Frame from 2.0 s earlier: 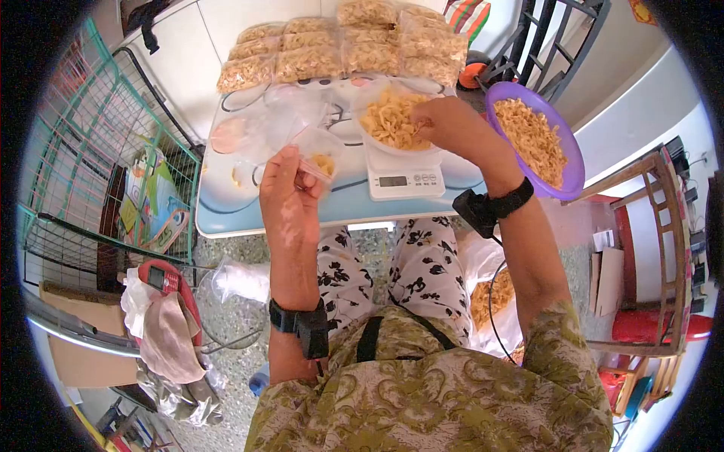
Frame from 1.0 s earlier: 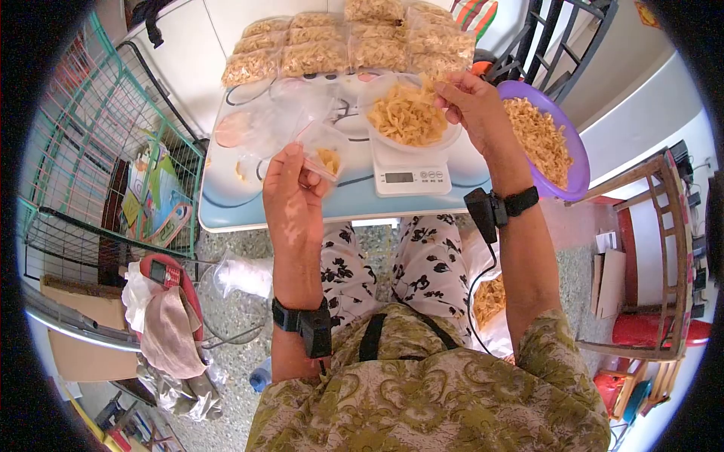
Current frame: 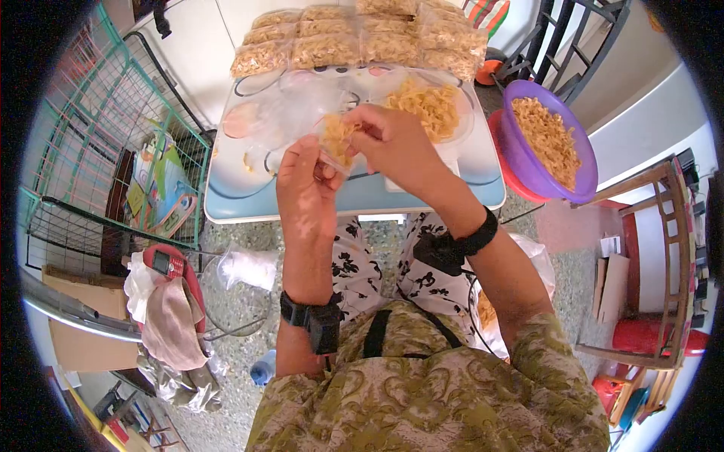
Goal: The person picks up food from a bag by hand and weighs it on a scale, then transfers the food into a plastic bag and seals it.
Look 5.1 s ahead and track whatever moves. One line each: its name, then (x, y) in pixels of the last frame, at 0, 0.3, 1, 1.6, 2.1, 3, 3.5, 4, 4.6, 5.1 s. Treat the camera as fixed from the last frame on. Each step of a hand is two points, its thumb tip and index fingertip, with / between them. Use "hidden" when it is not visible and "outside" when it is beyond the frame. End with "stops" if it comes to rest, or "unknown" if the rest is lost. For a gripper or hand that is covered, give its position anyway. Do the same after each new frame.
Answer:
small clear zip bag of yellow food strips: (337, 153) (331, 155) (336, 163) (333, 162) (319, 160) (340, 156) stops
handful of yellow dried food strips: (338, 131) (327, 143) (339, 156) hidden hidden hidden hidden hidden hidden hidden
left hand: (309, 137)/(315, 139) (302, 139)/(310, 142) (312, 136)/(316, 138) (319, 134)/(324, 138) (290, 135)/(296, 141) (300, 143)/(309, 146) (297, 141)/(306, 145) (303, 139)/(311, 142) (307, 140)/(315, 141) (301, 144)/(309, 145)
right hand: (356, 131)/(349, 124) (344, 143)/(341, 136) (345, 160)/(347, 153) (334, 162)/(339, 154) (333, 192)/(320, 169) (441, 103)/(441, 82) (431, 114)/(432, 97) (443, 78)/(443, 78) (417, 111)/(424, 103) (414, 107)/(423, 100)

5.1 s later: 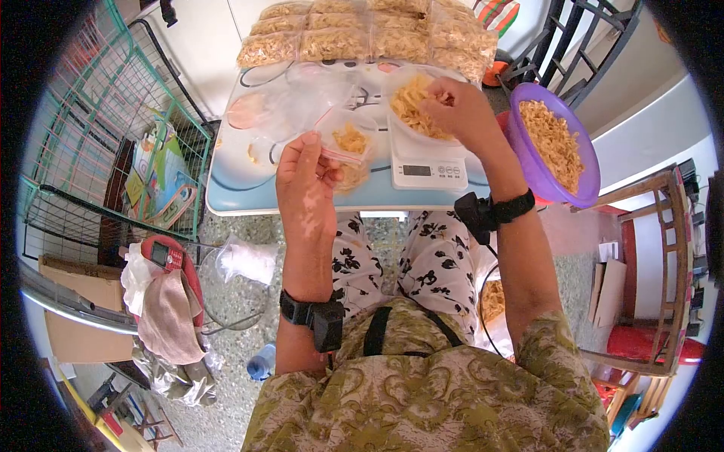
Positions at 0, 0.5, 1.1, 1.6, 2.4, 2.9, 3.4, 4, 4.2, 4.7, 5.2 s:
small clear zip bag of yellow food strips: (351, 150) (352, 150) (355, 148) (358, 152) (357, 164) (353, 163) (356, 163) (351, 162) (346, 165) stops
handful of yellow dried food strips: (425, 96) (450, 66) (358, 128) hidden hidden hidden hidden hidden hidden hidden hidden
left hand: (311, 135)/(318, 137) (314, 136)/(321, 135) (323, 135)/(328, 135) (340, 130)/(347, 134) (330, 131)/(333, 136) (322, 133)/(327, 137) (319, 137)/(323, 142) (333, 134)/(338, 136) (326, 133)/(333, 134) (319, 130)/(325, 132) (316, 126)/(324, 129)
right hand: (425, 104)/(434, 97) (466, 67)/(459, 70) (372, 128)/(371, 116) (356, 153)/(362, 147) (370, 151)/(369, 142) (370, 145)/(369, 135) (381, 144)/(370, 137) (365, 211)/(357, 181) (361, 200)/(356, 176) (363, 181)/(357, 167) (365, 179)/(357, 162)

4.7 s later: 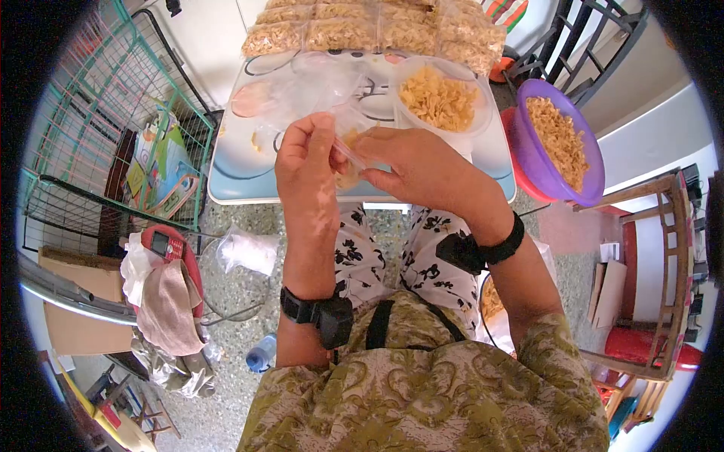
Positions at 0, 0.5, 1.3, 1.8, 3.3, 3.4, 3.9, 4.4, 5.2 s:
right hand: (369, 171)/(363, 156) (372, 169)/(363, 151) (431, 113)/(435, 92) (437, 107)/(435, 91) (424, 101)/(423, 89) (425, 99)/(424, 86) (427, 101)/(431, 78) (427, 100)/(431, 86) (433, 88)/(439, 85)

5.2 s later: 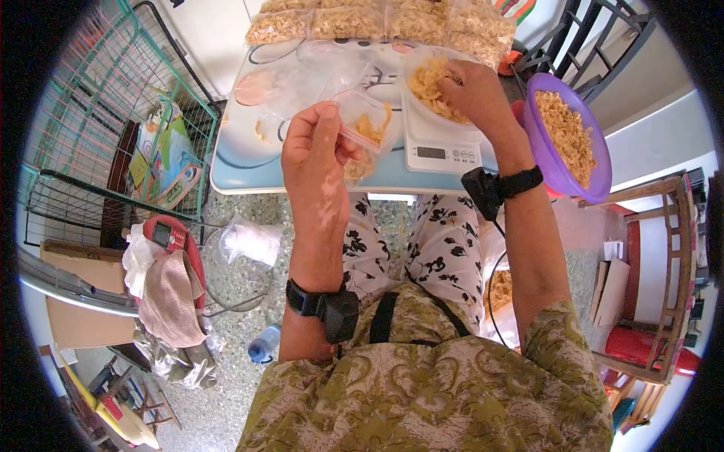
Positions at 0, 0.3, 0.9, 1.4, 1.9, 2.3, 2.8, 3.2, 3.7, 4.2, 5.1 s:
small clear zip bag of yellow food strips: (366, 134) (371, 134) (372, 130) (378, 132) (378, 133) (382, 130) (367, 138) (364, 139) (365, 136) (361, 138) (353, 139)
handful of yellow dried food strips: (443, 77) (446, 77) (442, 65) (445, 59) (474, 37) (416, 56) (360, 109) (358, 114) (365, 118) (360, 129) (365, 130)
left hand: (330, 108)/(336, 106) (334, 103)/(342, 108) (337, 101)/(343, 103) (339, 110)/(347, 113) (340, 109)/(348, 111) (344, 109)/(351, 109) (334, 107)/(342, 111) (336, 109)/(342, 113) (332, 110)/(339, 113) (327, 111)/(333, 114) (319, 111)/(326, 116)
right hand: (442, 78)/(448, 75) (443, 79)/(450, 77) (443, 69)/(446, 72) (450, 64)/(454, 75) (482, 45)/(474, 37) (421, 63)/(415, 63) (379, 114)/(379, 107) (380, 125)/(380, 119) (382, 125)/(380, 94) (378, 129)/(367, 111) (364, 149)/(355, 115)

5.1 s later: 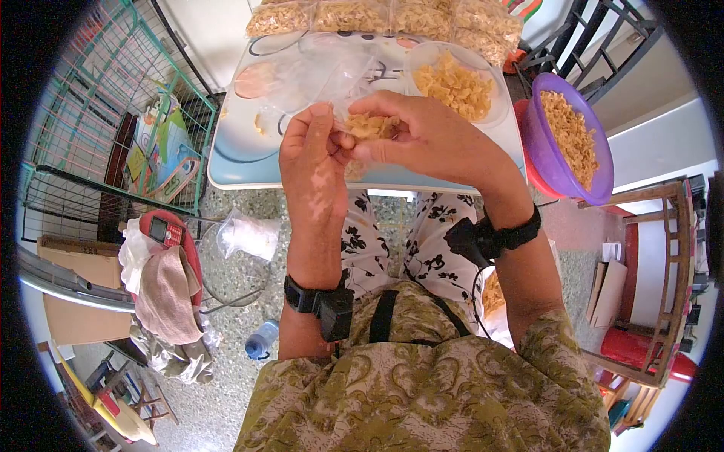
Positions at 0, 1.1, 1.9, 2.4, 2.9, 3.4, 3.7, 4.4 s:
small clear zip bag of yellow food strips: (356, 134) (355, 136) (314, 132) (311, 132) (312, 133) (316, 133) (321, 131) (329, 134)
single yellow dried food strip: hidden hidden (387, 117) (381, 115) (368, 110) (372, 116) (375, 98) hidden
left hand: (321, 105)/(329, 110) (328, 99)/(334, 103) (262, 122)/(266, 117) (254, 122)/(264, 123) (256, 121)/(266, 120) (264, 119)/(272, 119) (271, 117)/(281, 118) (289, 117)/(300, 118)
right hand: (368, 145)/(359, 110) (365, 124)/(363, 116) (382, 164)/(377, 130) (377, 157)/(376, 131) (372, 139)/(374, 121) (378, 140)/(375, 133) (389, 119)/(389, 113) (342, 111)/(339, 87)

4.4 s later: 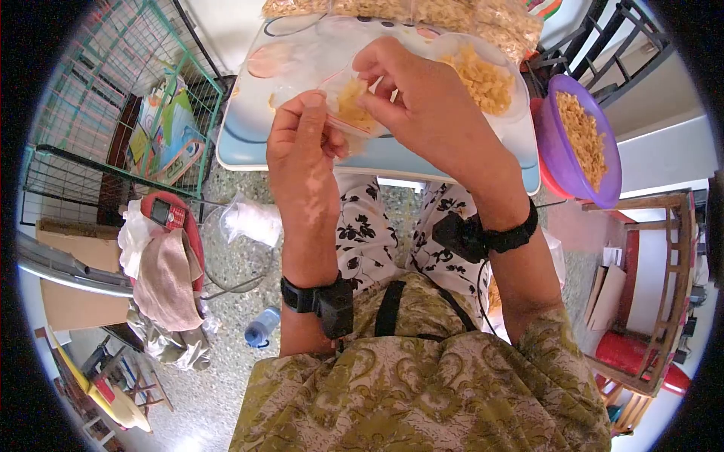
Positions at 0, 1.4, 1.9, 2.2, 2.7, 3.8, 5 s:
small clear zip bag of yellow food strips: (353, 115) (366, 113) (387, 115) (387, 118) (374, 125) (379, 120) (372, 112)
left hand: (312, 95)/(322, 97) (327, 80)/(335, 85) (352, 84)/(356, 83) (348, 85)/(354, 89) (347, 87)/(357, 94) (349, 83)/(355, 88) (333, 79)/(342, 81)
right hand: (369, 92)/(368, 67) (407, 98)/(398, 84) (422, 92)/(420, 79) (425, 96)/(426, 82) (386, 117)/(386, 103) (400, 125)/(385, 104) (398, 126)/(397, 110)

